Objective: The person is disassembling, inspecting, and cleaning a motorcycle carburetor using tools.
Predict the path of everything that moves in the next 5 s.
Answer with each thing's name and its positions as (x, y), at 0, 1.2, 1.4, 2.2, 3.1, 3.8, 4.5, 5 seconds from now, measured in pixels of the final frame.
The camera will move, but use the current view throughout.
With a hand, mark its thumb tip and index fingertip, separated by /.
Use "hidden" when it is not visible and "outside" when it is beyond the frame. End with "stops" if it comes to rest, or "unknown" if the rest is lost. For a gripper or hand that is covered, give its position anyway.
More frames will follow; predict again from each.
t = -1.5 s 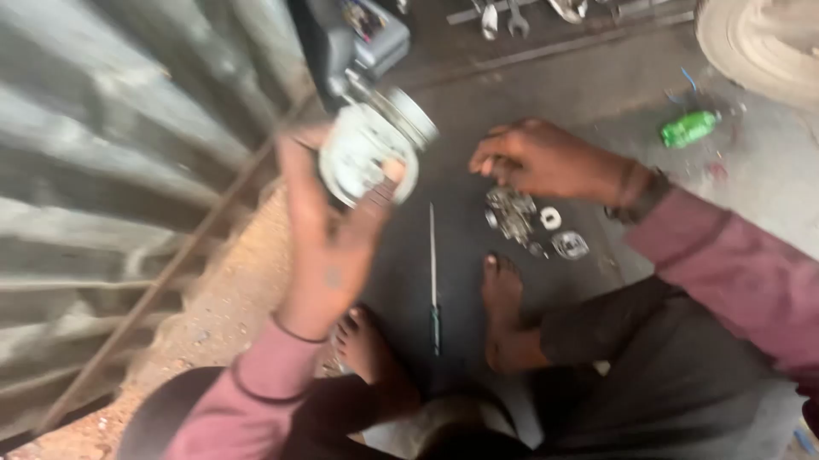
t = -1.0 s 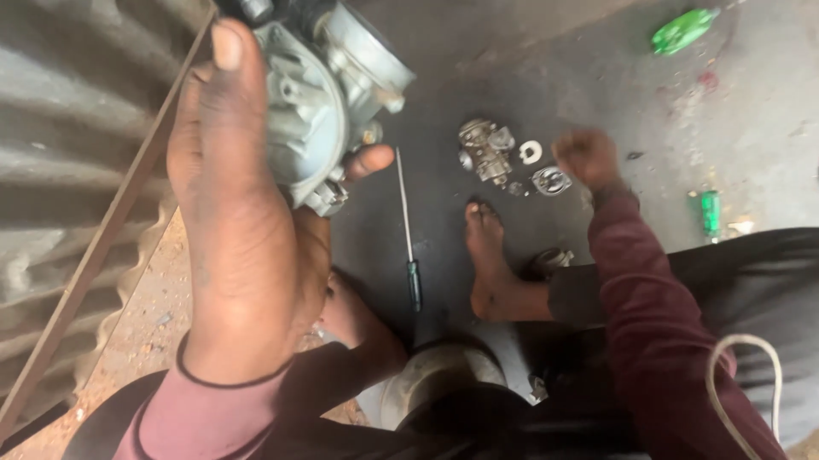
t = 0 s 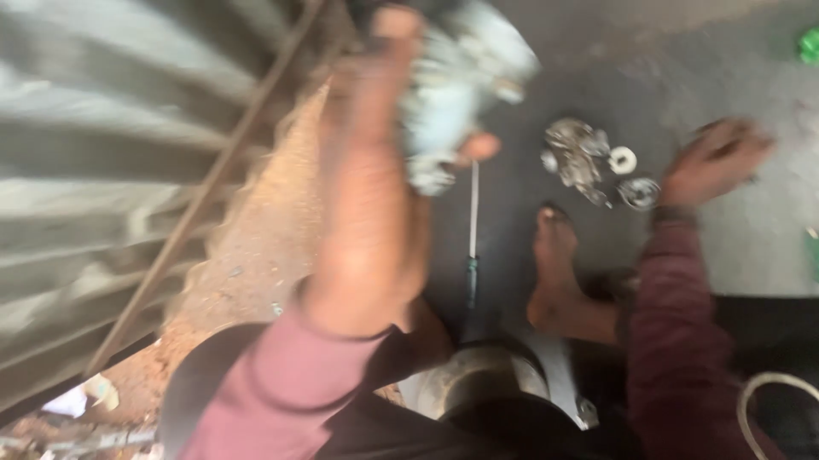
silver carburetor body: (458, 92) (539, 325) (508, 268) (580, 392) (600, 387) (564, 342) (523, 262) (513, 257)
long brass jet tube: hidden hidden hidden (643, 271) hidden (729, 232) (563, 260) (554, 266)
left hand: (395, 50)/(430, 69) (550, 259)/(561, 233) (502, 216)/(505, 200) (604, 325)/(605, 289) (639, 367)/(629, 319) (574, 266)/(571, 249) (494, 225)/(526, 193) (500, 230)/(512, 185)
right hand: (758, 138)/(746, 126) outside outside (693, 280)/(664, 236) (721, 278)/(727, 232) (738, 250)/(741, 196) (605, 287)/(594, 259) (583, 300)/(580, 250)

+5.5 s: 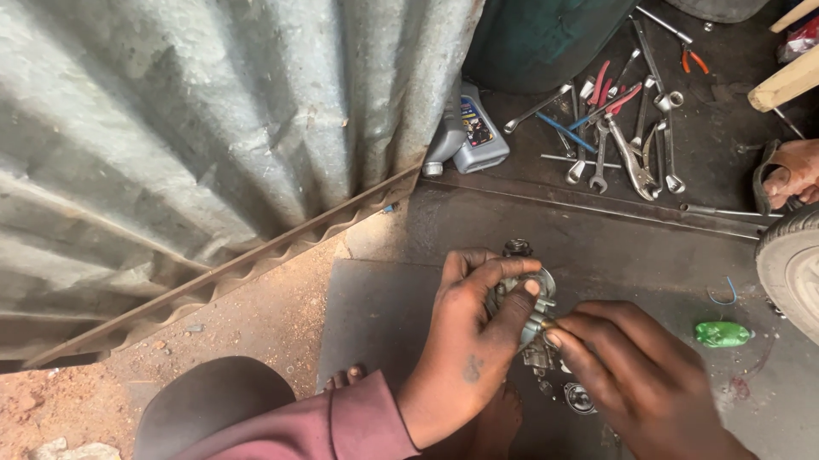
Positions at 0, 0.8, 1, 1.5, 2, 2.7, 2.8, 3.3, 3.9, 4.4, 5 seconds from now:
silver carburetor body: (530, 307) (528, 316) (530, 313) (521, 318) (525, 315) (509, 313) (508, 311) (498, 311) (478, 311) (460, 356) (468, 372)
left hand: (533, 292)/(535, 271) (523, 293)/(530, 272) (519, 292)/(530, 272) (501, 283)/(518, 261) (500, 283)/(518, 262) (488, 281)/(501, 263) (486, 280)/(498, 263) (479, 282)/(493, 265) (464, 282)/(479, 264) (467, 320)/(480, 311) (478, 300)/(483, 344)
right hand: (561, 345)/(561, 323) (573, 330)/(580, 299) (555, 342)/(567, 306) (549, 357)/(546, 335) (554, 351)/(550, 331) (546, 354)/(529, 323) (546, 363)/(532, 331) (533, 353)/(527, 321) (542, 375)/(535, 315) (520, 380)/(515, 344) (678, 334)/(649, 274)

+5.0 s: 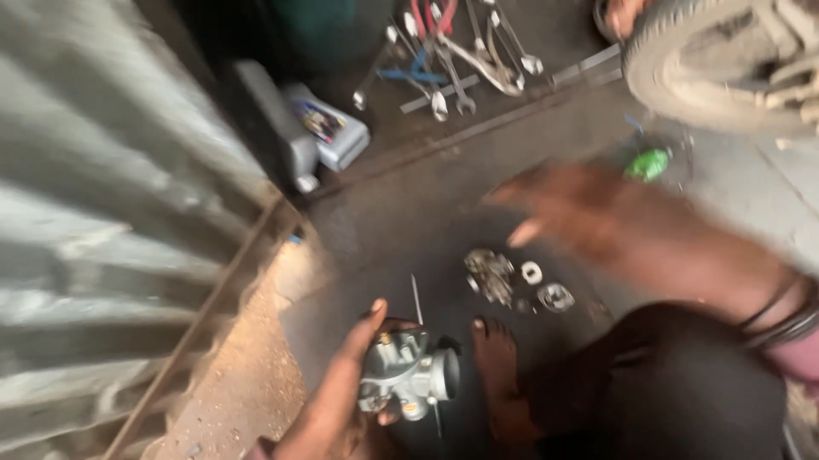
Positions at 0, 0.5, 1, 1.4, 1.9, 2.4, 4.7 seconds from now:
silver carburetor body: (407, 374) (386, 397) (370, 400) (371, 396) (367, 400) (369, 407) hidden
left hand: (379, 306)/(413, 337) (358, 344)/(385, 363) (341, 349)/(361, 373) (345, 353)/(361, 375) (342, 361)/(358, 380) (347, 375)/(352, 388) unknown
right hand: (555, 237)/(498, 200) (580, 292)/(575, 287) (558, 300)/(550, 293) (550, 301)/(544, 294) (547, 309)/(547, 301) (546, 308)/(546, 304) (567, 309)/(562, 300)

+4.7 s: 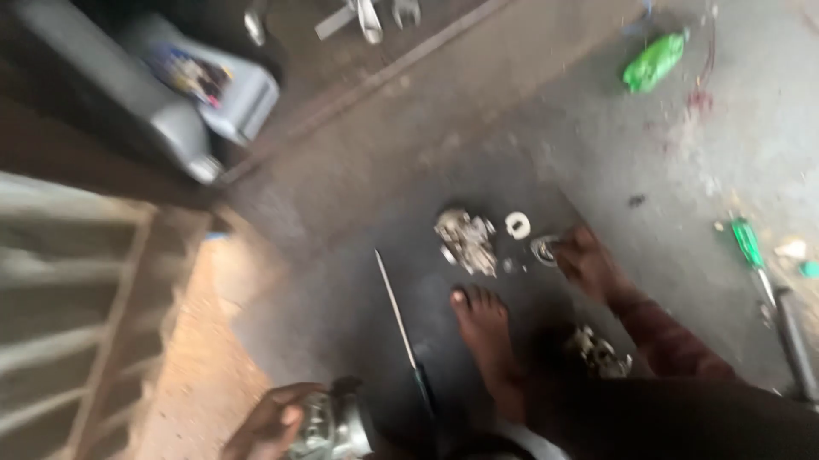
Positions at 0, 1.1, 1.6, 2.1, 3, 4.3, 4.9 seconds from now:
silver carburetor body: hidden (317, 409) (318, 390) (326, 359) outside (362, 424) (379, 371)
right hand: (560, 260)/(554, 251) (530, 248)/(530, 237) (533, 248)/(532, 243) (581, 211)/(576, 193) outside outside/(355, 457) (387, 437)/(368, 424)

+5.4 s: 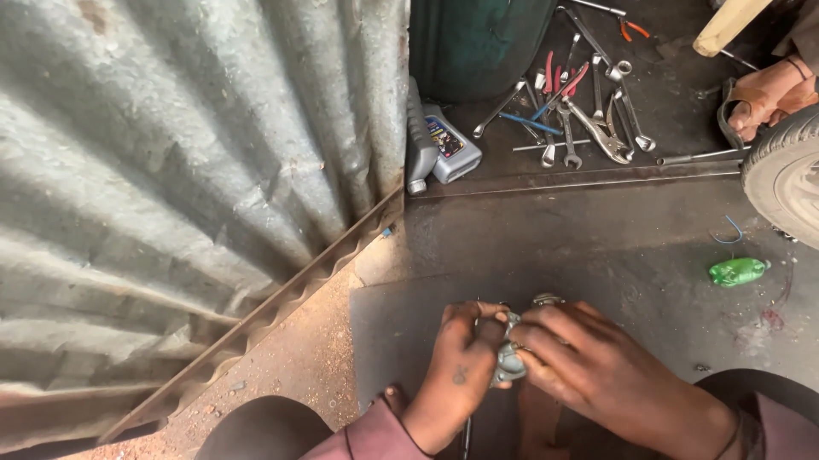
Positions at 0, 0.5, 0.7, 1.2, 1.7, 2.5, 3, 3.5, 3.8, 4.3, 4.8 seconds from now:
right hand: (531, 378)/(520, 346) (534, 374)/(520, 340) (533, 370)/(514, 336) (530, 363)/(517, 337) (524, 354)/(523, 338) (522, 365)/(518, 343) (521, 351)/(520, 336) (524, 364)/(524, 346) (531, 372)/(524, 351) (530, 367)/(521, 347) (519, 365)/(514, 337)

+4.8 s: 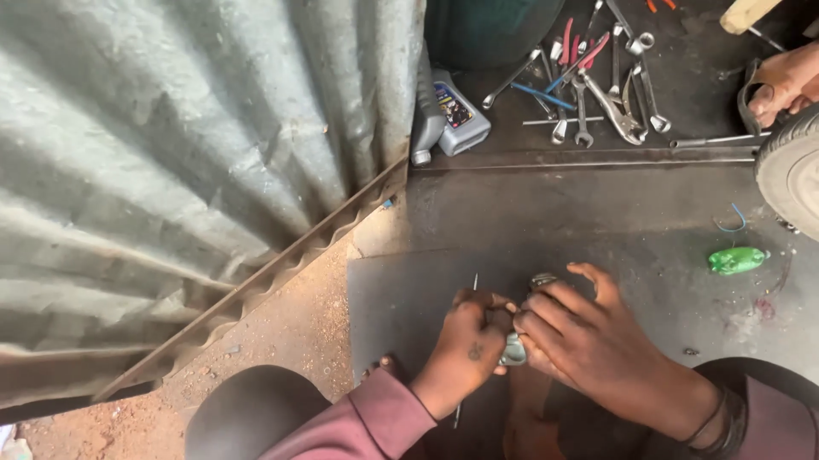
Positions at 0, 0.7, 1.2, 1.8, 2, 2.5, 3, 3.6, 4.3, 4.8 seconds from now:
silver carburetor body: (513, 345) (501, 353) (431, 218) (395, 204) (413, 199) (483, 204) (373, 160) (361, 148) (346, 158) (358, 152)
long screwdriver with dark green handle: (458, 411) (458, 411) (458, 411) (469, 263) (437, 110) hidden (574, 219) (469, 322) (469, 325) (462, 335)
small brass jet screw: hidden hidden (409, 215) (403, 229) (401, 235) (388, 215) (374, 194) (382, 190) (373, 193) (384, 195)
left hand: (505, 311)/(513, 315) (500, 312)/(500, 313) (398, 191)/(419, 191) (367, 176)/(369, 177) (382, 182)/(394, 176) (481, 198)/(481, 191) (354, 153)/(390, 137) (348, 142)/(371, 126) (356, 147)/(364, 142) (371, 152)/(369, 134)
right hand: (525, 352)/(523, 323) (518, 354)/(508, 327) (509, 295)/(503, 289) (484, 277)/(477, 279) (475, 217)/(476, 208) (485, 239)/(505, 199) (590, 393)/(589, 330) (543, 452)/(533, 404) (550, 447)/(542, 406) outside/(515, 419)

